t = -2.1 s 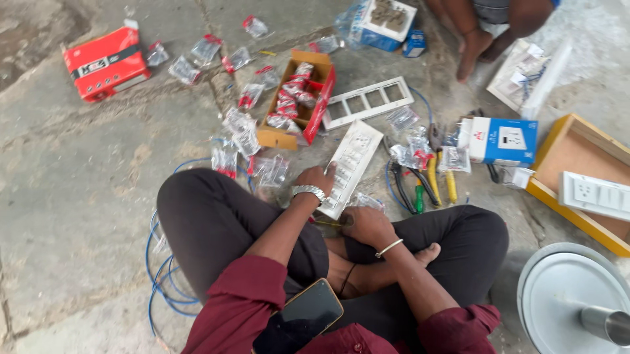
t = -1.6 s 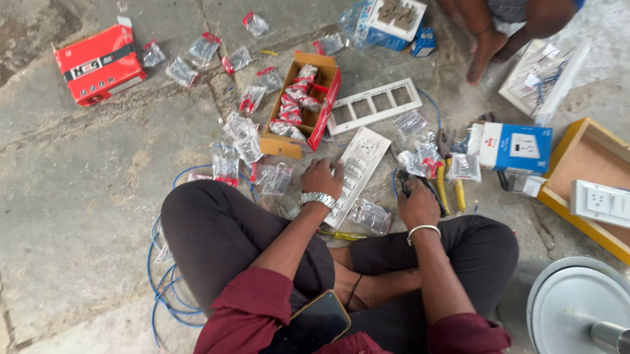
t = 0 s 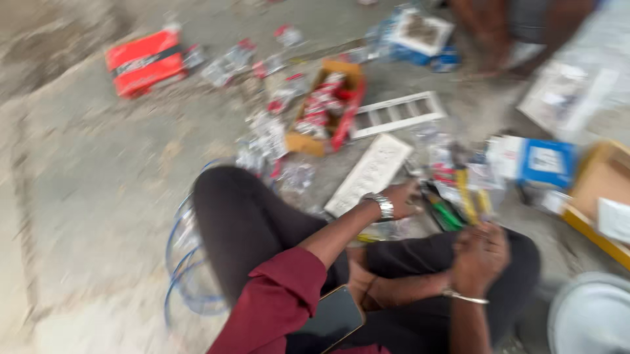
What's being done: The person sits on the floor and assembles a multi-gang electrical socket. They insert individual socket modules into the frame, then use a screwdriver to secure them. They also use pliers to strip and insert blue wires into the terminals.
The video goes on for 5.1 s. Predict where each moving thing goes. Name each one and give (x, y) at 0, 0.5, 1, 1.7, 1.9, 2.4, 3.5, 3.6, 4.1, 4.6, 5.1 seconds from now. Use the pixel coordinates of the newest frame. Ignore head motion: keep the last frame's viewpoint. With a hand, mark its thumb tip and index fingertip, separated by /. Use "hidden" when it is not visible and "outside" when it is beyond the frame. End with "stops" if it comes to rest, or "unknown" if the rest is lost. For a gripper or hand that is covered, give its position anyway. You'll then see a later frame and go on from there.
yellow tester screwdriver: (366, 238) (366, 238) (366, 238) (366, 238) (366, 238) (366, 238) (366, 238) (366, 238) (366, 238) (387, 216) (386, 207)
long blue wire: (180, 265) (206, 261) (197, 266) (191, 275) (210, 285) (229, 281) (220, 150) (229, 171) (225, 166) stops
left hand: (431, 211)/(430, 173) (180, 258)/(174, 248) (177, 279)/(175, 280) (280, 248)/(281, 237) (296, 252)/(291, 228) (304, 263)/(305, 248) (149, 164)/(154, 155) (212, 180)/(199, 180) (308, 189)/(304, 181) (360, 223)/(335, 183) (366, 224)/(345, 191)
right hand: (487, 226)/(481, 229) (362, 236)/(366, 228) (339, 236)/(342, 223) (295, 262)/(290, 227) (317, 255)/(310, 231) (374, 218)/(374, 222) (382, 156)/(378, 156) (384, 162)/(381, 161) (374, 235)/(380, 229) (391, 222)/(388, 214) (387, 213)/(392, 206)

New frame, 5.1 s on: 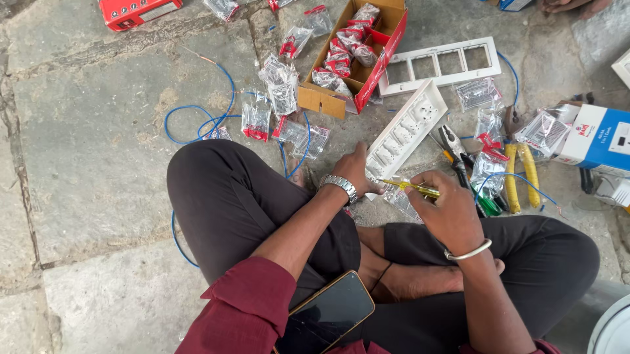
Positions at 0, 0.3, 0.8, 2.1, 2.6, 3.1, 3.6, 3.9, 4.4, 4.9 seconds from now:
yellow tester screwdriver: (408, 187) (409, 187) (399, 192) (404, 194) (400, 196) (402, 197) (411, 190) (414, 187) (413, 187) (410, 184)
right hand: (409, 192)/(417, 182) (408, 192)/(417, 182) (392, 194)/(403, 187) (391, 191)/(408, 183) (394, 197)/(403, 182) (394, 196)/(403, 184) (410, 189)/(411, 183) (414, 186)/(418, 182) (405, 186)/(411, 176) (409, 184)/(418, 191)

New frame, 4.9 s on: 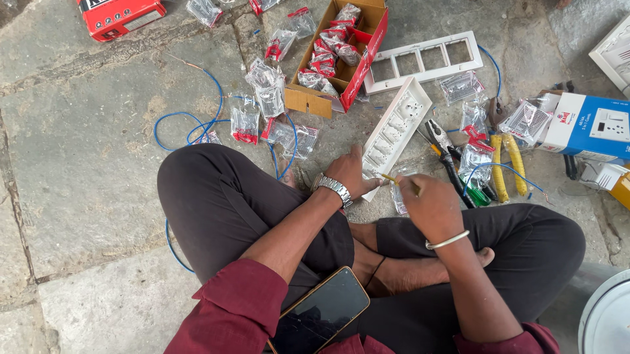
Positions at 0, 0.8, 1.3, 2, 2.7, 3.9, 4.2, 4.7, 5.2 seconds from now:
white multi-gang switch and socket board: (396, 132) (397, 132) (396, 132) (395, 132) (395, 134) (394, 138) (390, 140) (382, 140) (382, 140)
yellow tester screwdriver: (397, 180) (397, 181) (402, 182) (403, 182) (415, 172) (420, 165) (412, 167) (402, 164) (404, 165)
left hand: (379, 185)/(355, 154) (382, 185)/(356, 155) (381, 184)/(355, 154) (380, 185)/(354, 152) (377, 183)/(355, 152) (372, 184)/(352, 152) (366, 188)/(355, 149) (375, 170)/(356, 142) (374, 169)/(355, 141)
right hand: (398, 180)/(407, 187) (399, 186)/(404, 178) (398, 181)/(414, 168) (398, 183)/(411, 170) (417, 173)/(417, 170) (420, 166)/(421, 160) (412, 163)/(411, 160) (397, 165)/(400, 161) (395, 165)/(410, 154)

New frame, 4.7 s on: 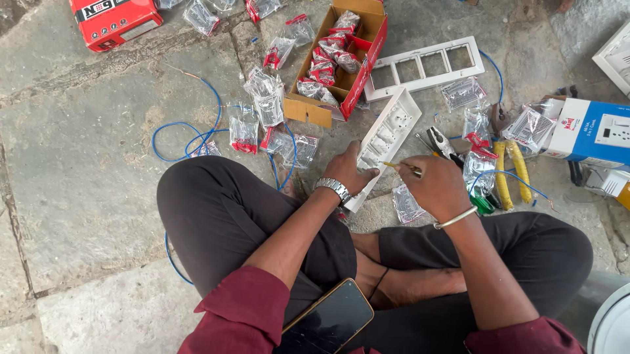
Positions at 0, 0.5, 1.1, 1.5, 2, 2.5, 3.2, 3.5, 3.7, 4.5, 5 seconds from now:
yellow tester screwdriver: (404, 168) (406, 169) (403, 169) (404, 172) (406, 173) (404, 172) (419, 161) stops
right hand: (398, 169)/(401, 166) (397, 170)/(412, 158) (402, 170)/(417, 158) (400, 174)/(408, 162) (402, 174)/(407, 164) (403, 170)/(409, 168) (418, 165)/(421, 158) (415, 164)/(420, 157) (414, 164)/(418, 158) (417, 161)/(418, 163) (413, 164)/(422, 155)

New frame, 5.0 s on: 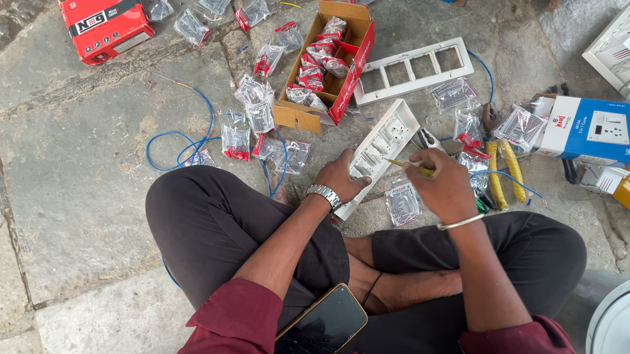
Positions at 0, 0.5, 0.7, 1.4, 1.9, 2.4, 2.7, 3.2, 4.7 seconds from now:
white multi-gang switch and socket board: (379, 153) (378, 154) (378, 154) (377, 155) (377, 155) (377, 153) (376, 155) (390, 140) (390, 140)
yellow tester screwdriver: (411, 166) (420, 158) (419, 157) (408, 158) (414, 156) (417, 154) (418, 156) (433, 160) (413, 192)
long blue wire: (198, 143) (198, 143) (198, 143) (198, 143) (198, 143) (198, 143) (198, 143) (198, 143) (226, 161)
left hand: (368, 182)/(352, 153) (367, 183)/(347, 153) (367, 183)/(348, 153) (367, 183)/(348, 152) (367, 183)/(347, 151) (367, 183)/(348, 151) (367, 181)/(347, 150) (360, 160)/(354, 137) (370, 186)/(372, 177)
right hand: (407, 168)/(416, 159) (418, 157)/(422, 153) (417, 155)/(422, 151) (412, 157)/(419, 166) (408, 157)/(428, 145) (409, 161)/(419, 143) (413, 158)/(418, 151) (434, 172)/(449, 162) (385, 185)/(382, 173)

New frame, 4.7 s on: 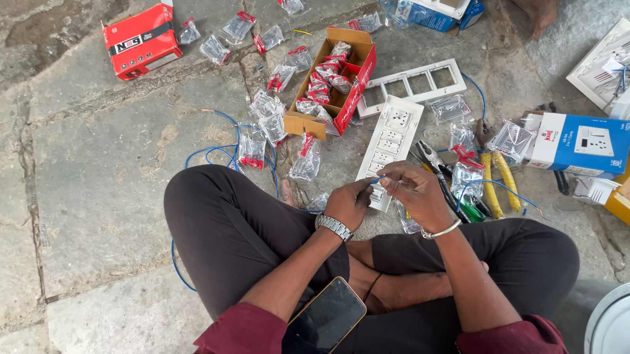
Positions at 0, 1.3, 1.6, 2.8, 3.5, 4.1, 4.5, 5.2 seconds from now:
long blue wire: (241, 155) (272, 176) (273, 176) (261, 168) (261, 165) (262, 164) (254, 164) (250, 154)
black-handled pliers: (441, 175) (441, 175) (441, 175) (441, 175) (441, 175) (441, 175) (431, 161) (487, 148)
smartphone in tan case: (323, 318) (323, 318) (323, 318) (333, 293) outside hidden hidden hidden
left hand: (370, 188)/(372, 181) (374, 194)/(377, 201) (374, 193)/(376, 201) (365, 191)/(367, 195) (377, 196)/(376, 203) (365, 172)/(361, 171) (342, 157)/(334, 156) (344, 137)/(342, 135)
right hand: (383, 184)/(381, 174) (396, 132)/(396, 131) (398, 133)/(397, 130) (365, 307)/(340, 245) (468, 283)/(501, 255) (505, 282)/(524, 264) (426, 176)/(441, 156) (517, 133)/(498, 128)

